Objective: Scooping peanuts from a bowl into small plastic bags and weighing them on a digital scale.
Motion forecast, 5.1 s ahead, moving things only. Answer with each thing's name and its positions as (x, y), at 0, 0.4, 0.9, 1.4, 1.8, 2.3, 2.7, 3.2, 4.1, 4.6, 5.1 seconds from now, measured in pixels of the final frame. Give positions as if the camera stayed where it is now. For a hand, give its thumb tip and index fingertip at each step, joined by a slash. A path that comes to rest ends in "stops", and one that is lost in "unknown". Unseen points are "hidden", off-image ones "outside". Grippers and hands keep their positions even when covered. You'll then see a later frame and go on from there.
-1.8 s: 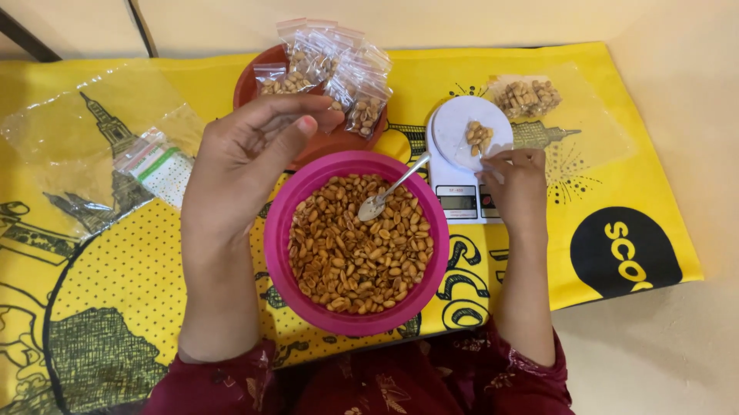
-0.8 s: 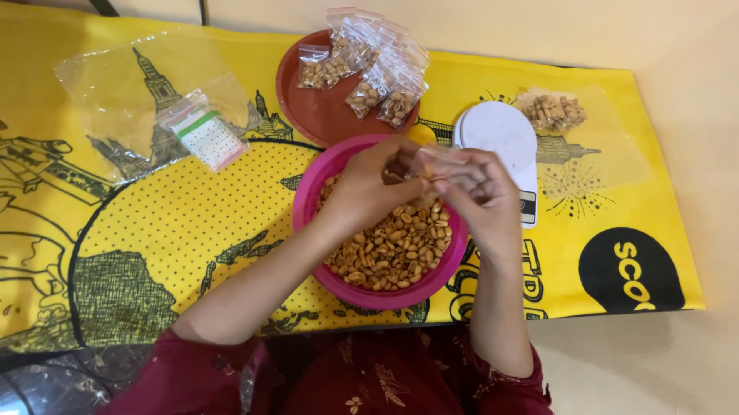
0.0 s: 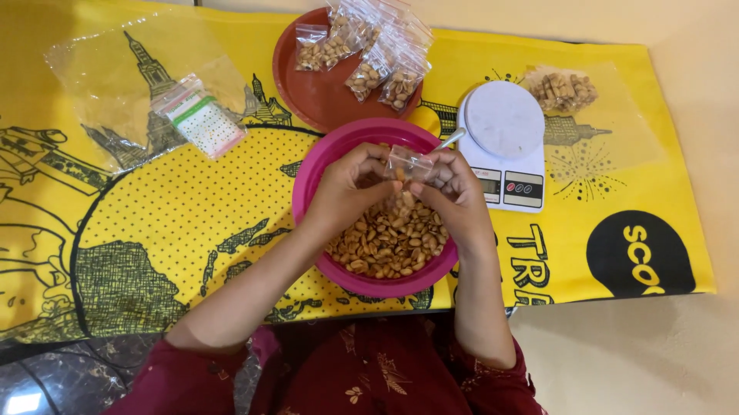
small zip bag of peanuts: (405, 181) (408, 188) (409, 189) (403, 197) (396, 202) (396, 204) (399, 207) (404, 197) (407, 202) (397, 203) (406, 192)
left hand: (399, 186)/(396, 159) (400, 192)/(399, 171) (404, 197)/(402, 184) (399, 192)/(399, 189) (398, 189)/(398, 189) (403, 191)/(400, 195) (397, 195)/(400, 192) (404, 190)/(407, 188) (398, 198)/(405, 199) (388, 191)/(396, 193) (401, 181)/(408, 177)
right hand: (411, 187)/(422, 158) (400, 201)/(415, 160) (411, 194)/(425, 158) (411, 195)/(423, 159) (409, 195)/(420, 159) (405, 199)/(420, 168) (407, 200)/(421, 168) (415, 195)/(423, 171) (418, 194)/(415, 168) (409, 199)/(408, 168) (413, 192)/(425, 159)

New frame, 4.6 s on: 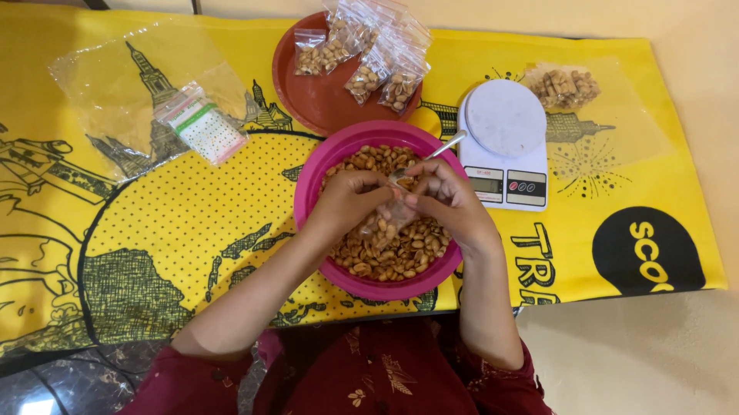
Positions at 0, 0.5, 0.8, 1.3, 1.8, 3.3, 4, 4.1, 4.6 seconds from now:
small zip bag of peanuts: (390, 210) (400, 201) (416, 179) (413, 169) (420, 174) (408, 163) (415, 171) (415, 172) (414, 180)
left hand: (387, 194)/(396, 195) (399, 184)/(407, 179) (408, 203)/(405, 179) (406, 194)/(400, 162) (410, 201)/(408, 174) (401, 196)/(395, 167) (404, 198)/(402, 181) (406, 201)/(403, 185) (400, 196)/(399, 189)
right hand: (408, 201)/(407, 170) (413, 194)/(424, 161) (432, 175)/(447, 154) (402, 206)/(414, 161) (402, 203)/(411, 161) (408, 201)/(411, 175) (408, 195)/(410, 179) (409, 195)/(411, 179) (402, 197)/(403, 163)

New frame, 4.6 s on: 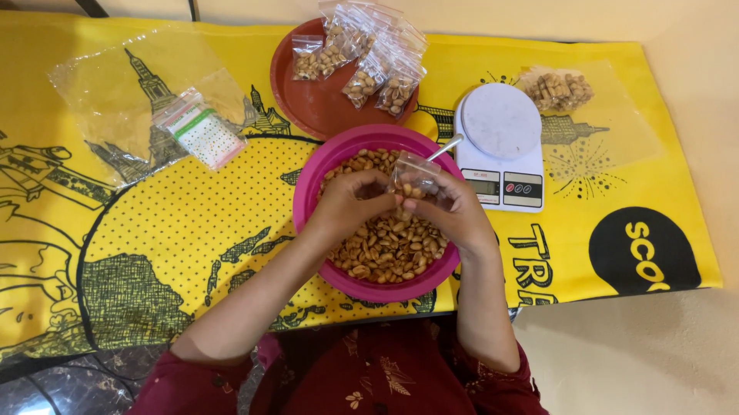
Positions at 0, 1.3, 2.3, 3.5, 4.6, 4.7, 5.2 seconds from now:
small zip bag of peanuts: (411, 183) (415, 194) (501, 137) (511, 128) stops
left hand: (398, 199)/(396, 193) (400, 195)/(402, 194) (380, 167)/(392, 172) (369, 166)/(382, 173) stops
right hand: (399, 200)/(400, 167) (405, 195)/(405, 185) (524, 137)/(527, 129) (576, 153)/(582, 140) (523, 140)/(525, 129) (517, 145)/(525, 130) (493, 160)/(509, 137)

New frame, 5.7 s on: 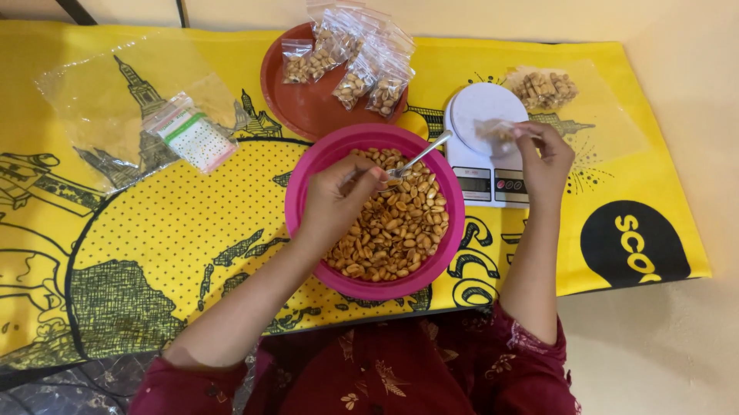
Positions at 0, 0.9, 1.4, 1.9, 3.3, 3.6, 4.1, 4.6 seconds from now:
small zip bag of peanuts: (497, 133) (399, 182) (399, 185) (396, 181) (395, 183) stops
left hand: (376, 168)/(384, 172) (389, 181)/(390, 175) (387, 178)/(387, 172) (385, 179)/(389, 180) (379, 177)/(389, 168) (384, 179)/(391, 170) stops
right hand: (514, 134)/(513, 127) (395, 191)/(411, 150) (396, 186)/(413, 155) (399, 187)/(410, 159) (402, 182)/(405, 171) (404, 182)/(405, 173) (410, 182)/(412, 175) (407, 185)/(408, 180)

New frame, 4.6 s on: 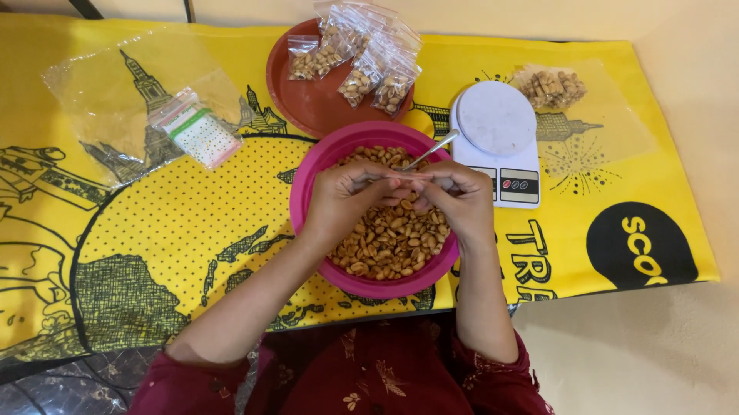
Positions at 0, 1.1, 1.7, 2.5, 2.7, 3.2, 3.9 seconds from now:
left hand: (396, 179)/(402, 175) (403, 190)/(411, 181) (400, 183)/(404, 166) (397, 184)/(404, 179) (396, 178)/(401, 175) (390, 173)/(395, 167) (400, 188)/(391, 157)
right hand: (415, 183)/(415, 178) (408, 187)/(412, 182) (408, 188)/(427, 188) (405, 193)/(413, 190) (409, 192)/(416, 190) (421, 183)/(420, 178) (406, 194)/(416, 167)

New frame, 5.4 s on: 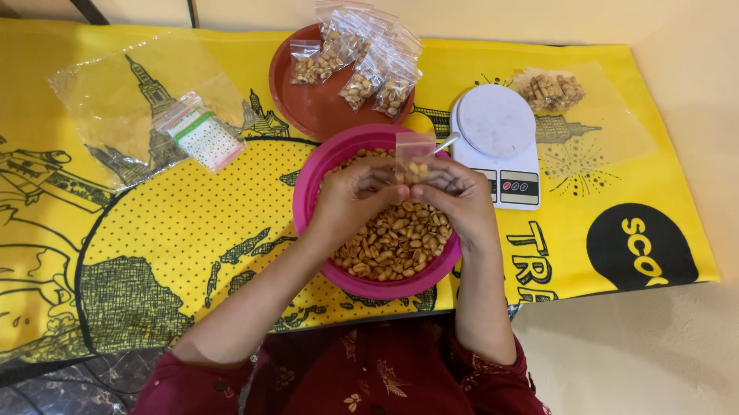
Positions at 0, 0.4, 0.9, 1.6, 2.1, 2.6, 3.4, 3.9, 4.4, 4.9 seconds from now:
small zip bag of peanuts: (413, 161) (552, 126) (625, 115) (559, 78) (546, 87) (550, 76) stops
small zip bag of peanuts: (360, 85) (360, 85) (360, 85) (360, 85) (360, 85) (360, 85) (367, 80) (369, 65) (515, 81) (509, 116)
left hand: (404, 188)/(401, 162) (390, 169)/(395, 157) (399, 169)/(411, 161) (403, 167)/(416, 157) (400, 173)/(412, 163) (414, 183)/(406, 187) (408, 173)/(409, 176) (405, 173)/(406, 175) (408, 175)/(413, 171) (402, 167)/(413, 173)
right hand: (413, 190)/(419, 159) (552, 150)/(562, 131) (635, 121)/(637, 115) (584, 65)/(582, 66) (569, 80)/(569, 77) outside (388, 72)/(391, 64) (380, 66)/(378, 63) (530, 97)/(529, 93) (590, 135)/(573, 142)

